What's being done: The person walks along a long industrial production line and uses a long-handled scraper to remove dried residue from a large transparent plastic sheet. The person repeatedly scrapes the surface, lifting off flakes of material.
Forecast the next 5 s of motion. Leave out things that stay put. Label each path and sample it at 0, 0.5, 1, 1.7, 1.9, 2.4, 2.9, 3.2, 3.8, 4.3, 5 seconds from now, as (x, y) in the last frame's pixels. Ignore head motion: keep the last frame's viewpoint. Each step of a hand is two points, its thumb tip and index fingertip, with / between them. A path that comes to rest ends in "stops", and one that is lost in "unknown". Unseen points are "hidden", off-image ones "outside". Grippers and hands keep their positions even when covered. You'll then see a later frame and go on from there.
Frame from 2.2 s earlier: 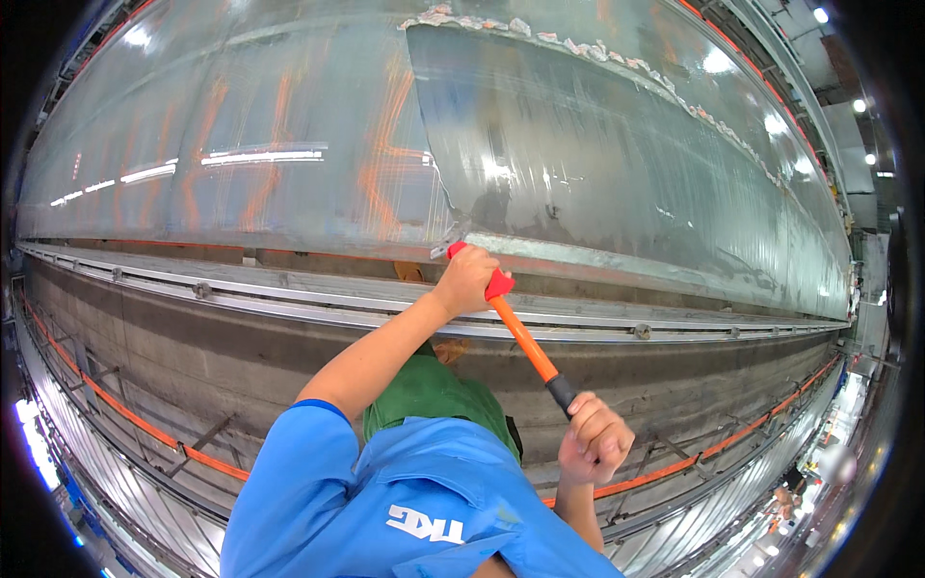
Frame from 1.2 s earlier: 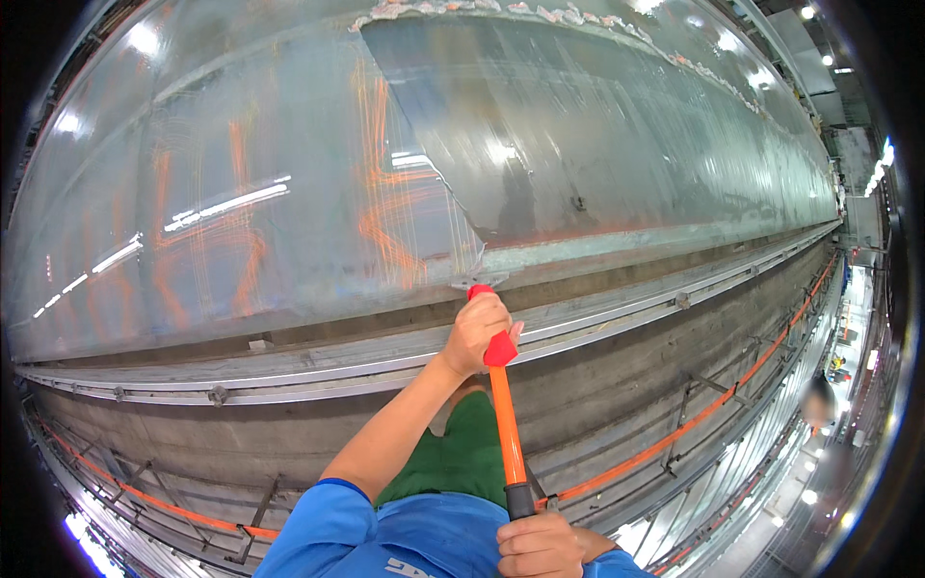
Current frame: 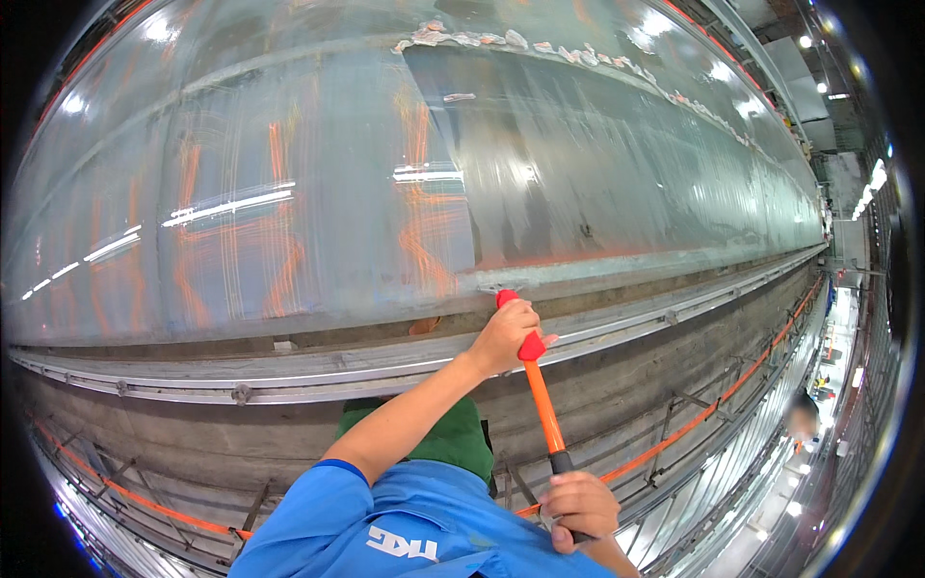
orange long-handled scraper: (542, 400) (518, 242) (485, 115) (502, 403) (493, 424) (500, 392) (478, 215) (467, 78) (517, 406) (507, 423) (483, 300)
left hand: (554, 339)/(532, 338) (515, 187)/(502, 196) (490, 93)/(475, 91) (518, 331)/(498, 340) (511, 350)/(492, 362) (511, 323)/(497, 338) (486, 169)/(469, 184) (467, 65)/(444, 72) (514, 340)/(493, 341) (512, 355)/(489, 360) (494, 247)/(471, 259)
right hand: (546, 524)/(553, 523) (542, 364)/(553, 369) (501, 199)/(513, 201) (487, 551)/(511, 548) (483, 564)/(504, 561) (515, 565)/(509, 553) (504, 381)/(505, 376) (533, 116)/(536, 119) (551, 561)/(568, 542) (538, 558)/(544, 548) (540, 481)/(542, 470)

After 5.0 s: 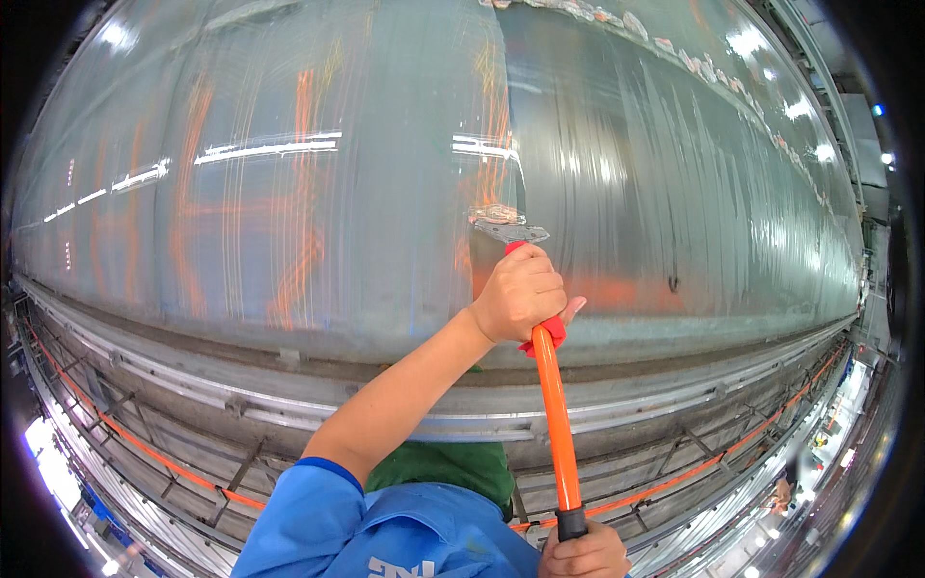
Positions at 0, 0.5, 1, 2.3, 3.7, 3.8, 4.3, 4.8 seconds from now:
orange long-handled scraper: (551, 381) (579, 97) (620, 363) (525, 273) (491, 518) (489, 517) (487, 354) (488, 34)
left hand: (574, 297)/(543, 308) (563, 54)/(542, 59) (612, 264)/(585, 265) (540, 192)/(511, 206) (523, 411)/(493, 422) (519, 410)/(491, 422) (517, 257)/(483, 273) (509, 29)/(478, 39)
right hand: outside (652, 214)/(664, 249) outside/(651, 560) (563, 577)/(562, 555) outside outside outside (561, 80)/(603, 165)

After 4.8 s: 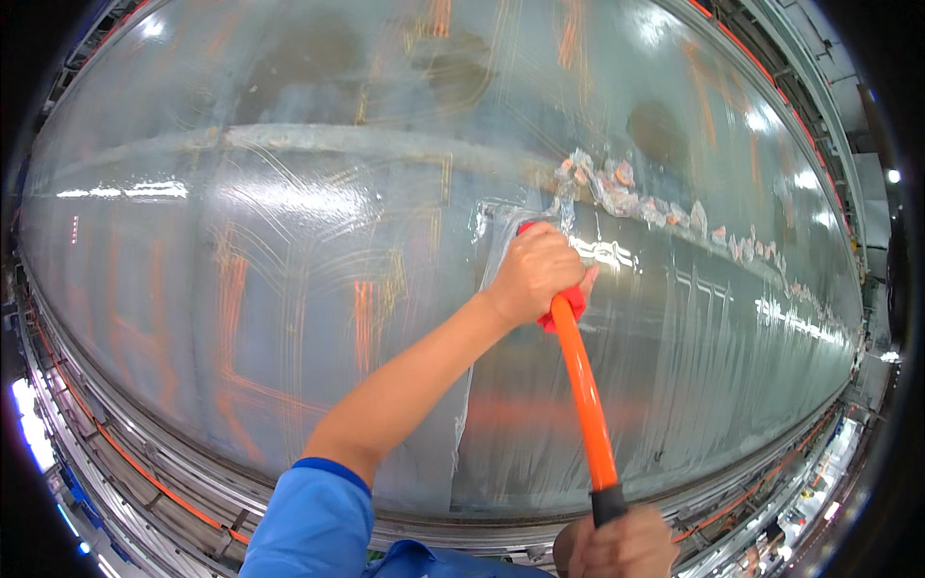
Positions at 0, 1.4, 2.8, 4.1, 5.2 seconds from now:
orange long-handled scraper: (577, 364) (627, 274) (543, 535) (622, 481) outside
left hand: (587, 268)/(555, 284) (599, 191)/(576, 203) (367, 552)/(352, 544) (428, 500)/(420, 498) (518, 553)/(489, 547)
right hand: outside/(596, 575) (695, 467)/(688, 466) outside/(539, 572) (627, 532)/(624, 505) outside

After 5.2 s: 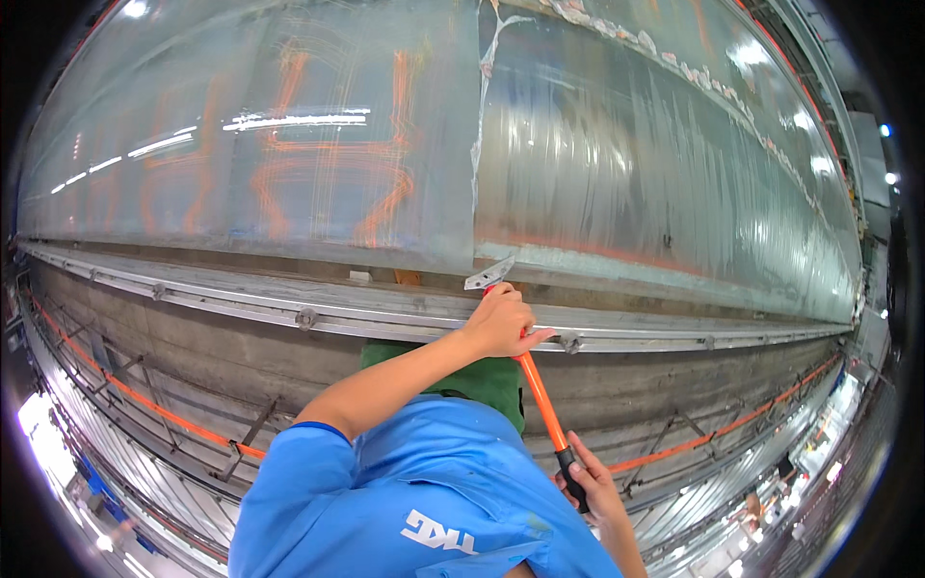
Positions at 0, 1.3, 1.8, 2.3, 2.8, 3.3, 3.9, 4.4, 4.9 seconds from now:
orange long-handled scraper: (535, 384) (496, 206) (527, 56) (520, 349) (483, 392) (484, 342) (482, 198) (495, 39) (526, 337)
left hand: (551, 335)/(518, 332) (508, 158)/(496, 173) (525, 12)/(529, 23) (539, 291)/(506, 290) (502, 320)/(481, 330) (497, 249)/(482, 268) (494, 140)/(479, 161) outside/(487, 13) (536, 272)/(504, 280)
right hand: (571, 468)/(570, 436) (518, 296)/(514, 301) (553, 93)/(556, 90) (552, 455)/(544, 419) (496, 480)/(495, 447) (495, 428)/(499, 395) (497, 286)/(498, 283) (521, 37)/(511, 59) (557, 437)/(552, 404)

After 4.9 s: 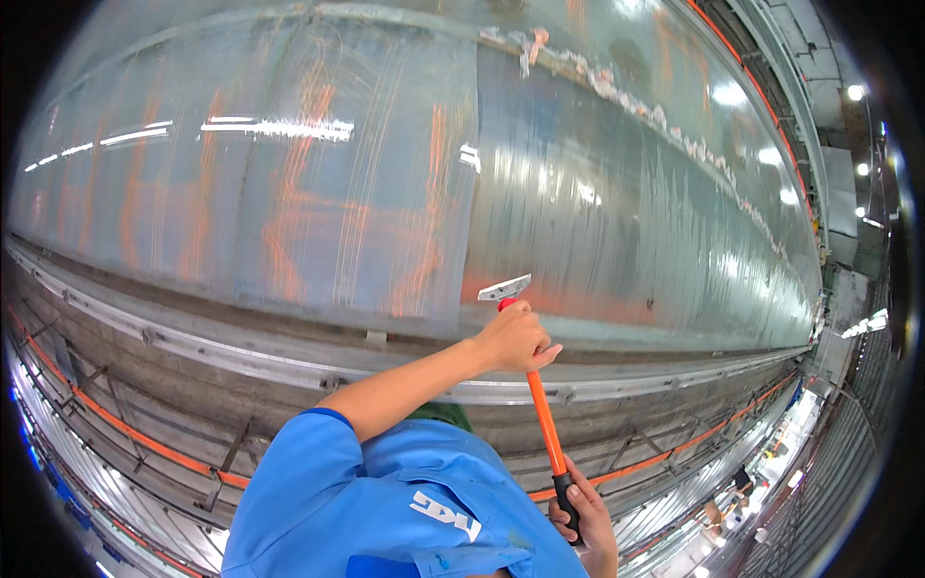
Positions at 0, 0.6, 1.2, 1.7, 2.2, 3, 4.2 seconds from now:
orange long-handled scraper: (542, 407) (498, 431) (503, 254) (531, 140) (507, 398) (473, 458) (458, 369)
left hand: (549, 350)/(521, 355) (499, 371)/(485, 380) (508, 187)/(490, 199) (528, 84)/(512, 95) (516, 359)/(499, 341) (491, 383)/(470, 389) (477, 292)/(462, 308)
right hand: (572, 487)/(562, 459) (522, 508)/(518, 481) (538, 349)/(526, 327) (581, 190)/(555, 180) (533, 493)/(532, 445) (470, 567)/(476, 567) (458, 545)/(472, 537)

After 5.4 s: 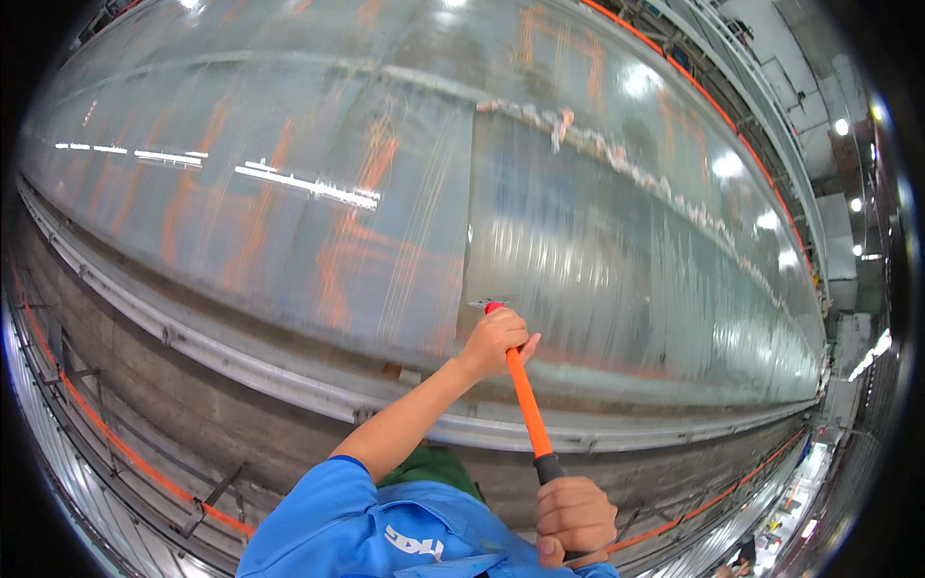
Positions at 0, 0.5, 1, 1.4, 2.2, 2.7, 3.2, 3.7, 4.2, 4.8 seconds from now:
orange long-handled scraper: (526, 400) (486, 485) (474, 422) (486, 255) (498, 355) (455, 489) (437, 444) (450, 248) (476, 139) (448, 479)
left hand: (536, 338)/(513, 346) (500, 409)/(483, 421) (488, 354)/(472, 369) (502, 224)/(484, 236) (512, 295)/(491, 303) (477, 414)/(458, 423) (461, 370)/(446, 382) (473, 212)/(457, 223) (491, 127)/(474, 136) (470, 401)/(449, 411)
right hand: (538, 538)/(550, 537) outside outside/(490, 575) (510, 424)/(505, 417) (477, 527)/(505, 506) outside outside (415, 414)/(444, 417) (468, 157)/(492, 188) outside

